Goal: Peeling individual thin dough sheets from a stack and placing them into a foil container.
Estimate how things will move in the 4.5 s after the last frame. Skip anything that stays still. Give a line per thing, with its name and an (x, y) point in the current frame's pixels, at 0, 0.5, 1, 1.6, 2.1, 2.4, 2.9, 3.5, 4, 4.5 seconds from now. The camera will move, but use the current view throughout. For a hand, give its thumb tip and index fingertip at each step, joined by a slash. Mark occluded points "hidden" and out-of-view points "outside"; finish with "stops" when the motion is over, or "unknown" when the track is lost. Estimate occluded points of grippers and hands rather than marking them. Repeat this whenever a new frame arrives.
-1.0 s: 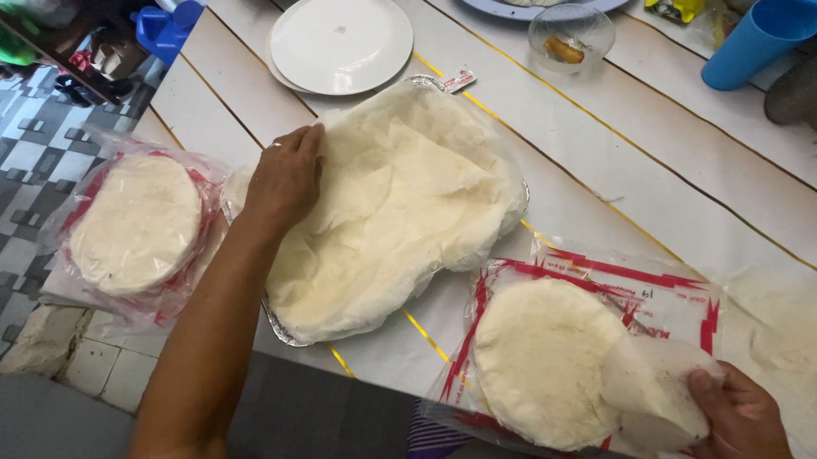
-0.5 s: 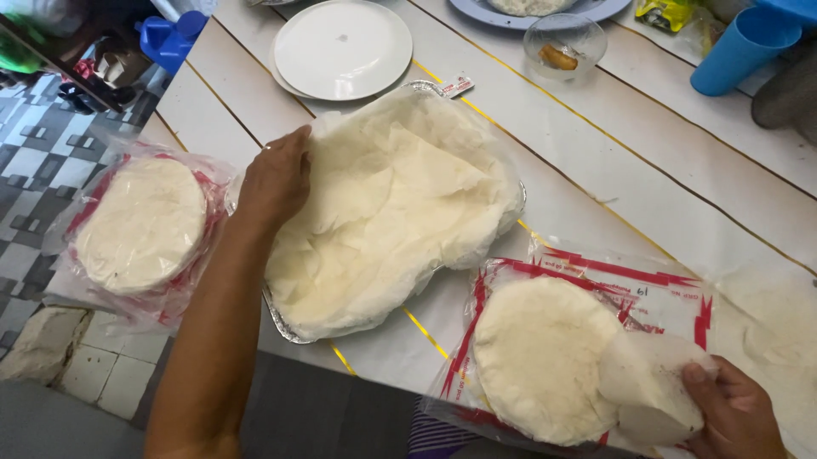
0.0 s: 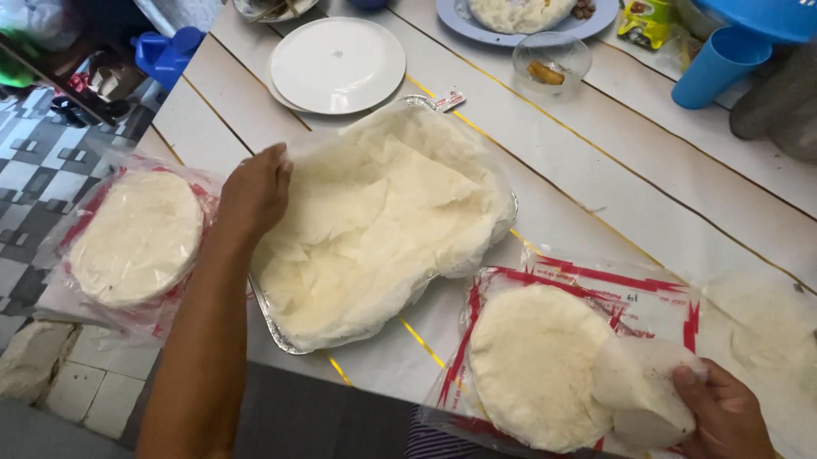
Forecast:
thin round dough sheet: (645, 386) (646, 385) (644, 384) (641, 384) (638, 385) (635, 384) (622, 388) (601, 375) (586, 383) (586, 383)
thin translucent dough sheet: (329, 198) (321, 201) (321, 201) (350, 201) (351, 198) (353, 210) (348, 211) (331, 219) (321, 221) (306, 236)
left hand: (289, 164)/(285, 147) (244, 143)/(244, 126) (323, 230)/(321, 186) (325, 210)/(323, 214) (317, 196)/(316, 201) (329, 248)/(327, 212) (326, 237)/(325, 226) (314, 201)/(313, 205) (301, 177)/(301, 182) (304, 180)/(302, 184)
right hand: (678, 367)/(662, 354) (677, 364)/(660, 357) (678, 365)/(660, 355) (679, 366)/(663, 357) (677, 366)/(661, 357) (672, 365)/(655, 357) (639, 378)/(631, 375) (617, 335)/(612, 333) (625, 334)/(629, 321) (514, 335)/(513, 310)

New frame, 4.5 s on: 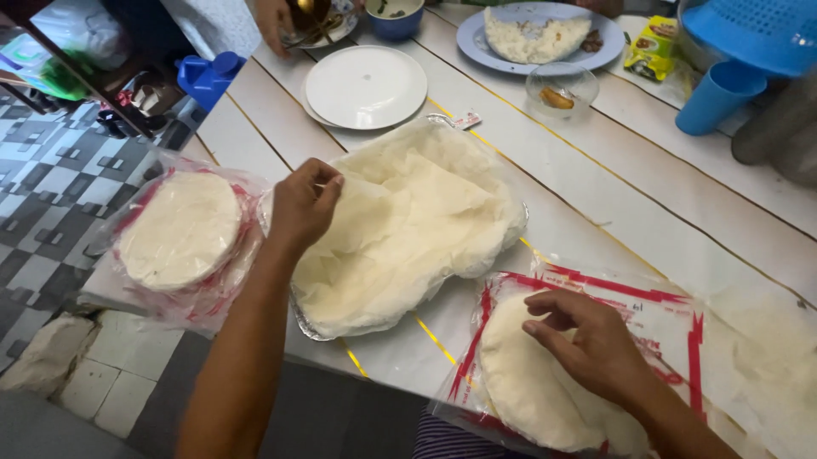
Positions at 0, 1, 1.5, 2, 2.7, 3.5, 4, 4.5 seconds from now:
thin translucent dough sheet: (359, 210) (346, 208) (341, 194) (324, 146) (359, 182) (325, 177) (322, 162) (324, 158)
left hand: (341, 180)/(339, 184) (337, 174)/(336, 172) (328, 155)/(329, 157) (337, 108)/(334, 118) (312, 176)/(317, 153) (344, 177)/(336, 167) (319, 157)/(318, 154) (319, 150)/(316, 139)
right hand: (530, 328)/(529, 306) (534, 310)/(533, 292) (514, 287)/(514, 267) (457, 223)/(458, 211) (431, 161)/(433, 144) (367, 162)/(364, 150) (392, 168)/(388, 154) (388, 166)/(372, 135)

